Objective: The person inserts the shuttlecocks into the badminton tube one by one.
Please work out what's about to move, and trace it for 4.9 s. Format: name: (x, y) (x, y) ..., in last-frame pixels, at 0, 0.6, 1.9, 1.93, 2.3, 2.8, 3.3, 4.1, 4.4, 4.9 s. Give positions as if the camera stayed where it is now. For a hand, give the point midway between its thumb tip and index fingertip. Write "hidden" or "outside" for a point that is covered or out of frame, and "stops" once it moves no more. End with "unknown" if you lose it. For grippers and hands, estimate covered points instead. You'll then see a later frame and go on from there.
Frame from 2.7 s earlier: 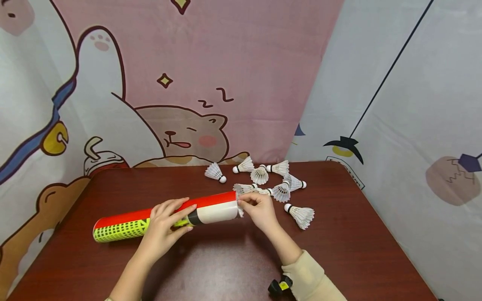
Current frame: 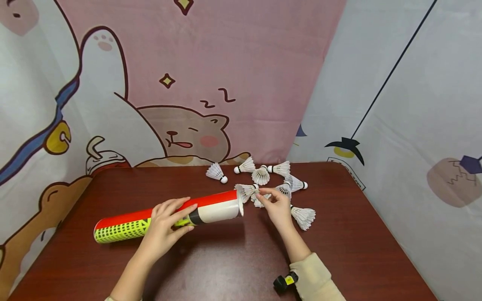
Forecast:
right hand: (264, 194) (265, 194) (266, 199) (266, 199) (266, 200) (267, 200) (268, 198) (275, 193) stops

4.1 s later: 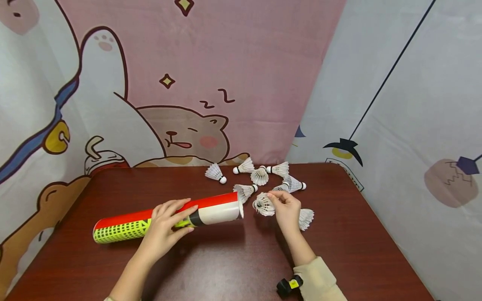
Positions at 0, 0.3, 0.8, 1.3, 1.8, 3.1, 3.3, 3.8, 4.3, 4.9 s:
white shuttlecock: (264, 204) (264, 203) (263, 203) (257, 208) (253, 208) (245, 209) (243, 209) hidden hidden hidden
right hand: (274, 193) (275, 191) (275, 192) (268, 196) (265, 197) (252, 206) (249, 207) (246, 211) (246, 209) (250, 202)

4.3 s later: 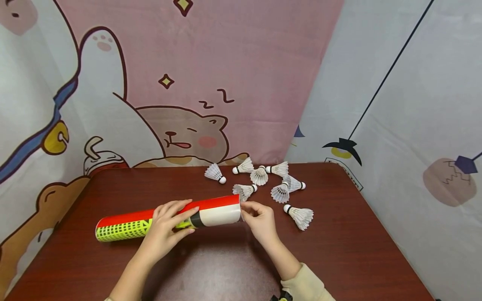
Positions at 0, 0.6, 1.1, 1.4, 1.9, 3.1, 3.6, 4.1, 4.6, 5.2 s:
white shuttlecock: (245, 191) (245, 191) (245, 191) (245, 191) (244, 192) (243, 193) (244, 195) (246, 197) (249, 200) (255, 200)
right hand: (246, 209) (250, 202) (256, 197) (257, 194) (254, 190) (249, 192) (252, 194) (255, 193) (257, 192) (264, 193)

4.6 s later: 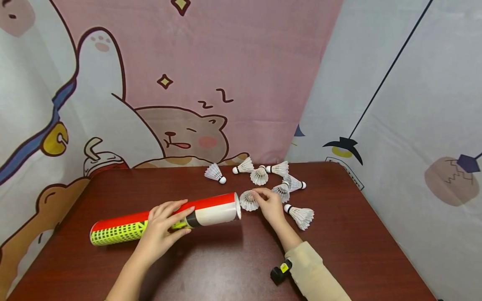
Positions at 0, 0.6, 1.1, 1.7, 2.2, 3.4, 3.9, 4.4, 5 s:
white shuttlecock: (249, 200) (255, 201) (257, 201) (259, 199) (257, 199) (246, 209) (244, 211) stops
right hand: (257, 192) (264, 193) (268, 193) (272, 189) (272, 189) (256, 200) (254, 202) (250, 205) (245, 208)

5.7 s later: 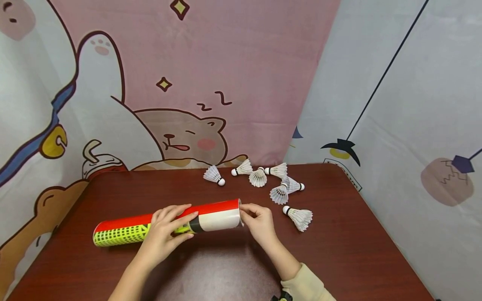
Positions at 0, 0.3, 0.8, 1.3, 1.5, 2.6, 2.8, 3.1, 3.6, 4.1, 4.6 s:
white shuttlecock: (299, 217) (299, 217) (299, 217) (299, 217) (299, 217) (299, 218) (298, 216) (297, 214) (285, 208) (259, 210) (245, 210)
right hand: (243, 210) (244, 208) (258, 199) (282, 194) (294, 196) (313, 212) (314, 210) (313, 206) (305, 200) (278, 201) (259, 201)

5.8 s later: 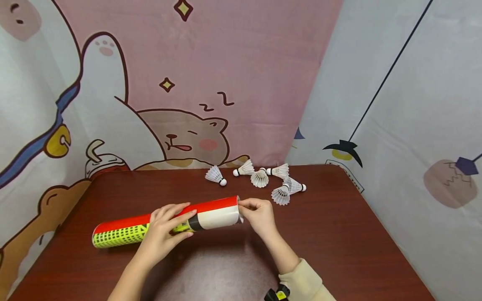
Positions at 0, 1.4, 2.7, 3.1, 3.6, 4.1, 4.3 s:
white shuttlecock: (281, 195) (281, 195) (282, 196) (281, 197) (277, 193) (262, 202) (256, 208)
right hand: (243, 207) (291, 188) (296, 193) (296, 192) (294, 188) (279, 194) (269, 198)

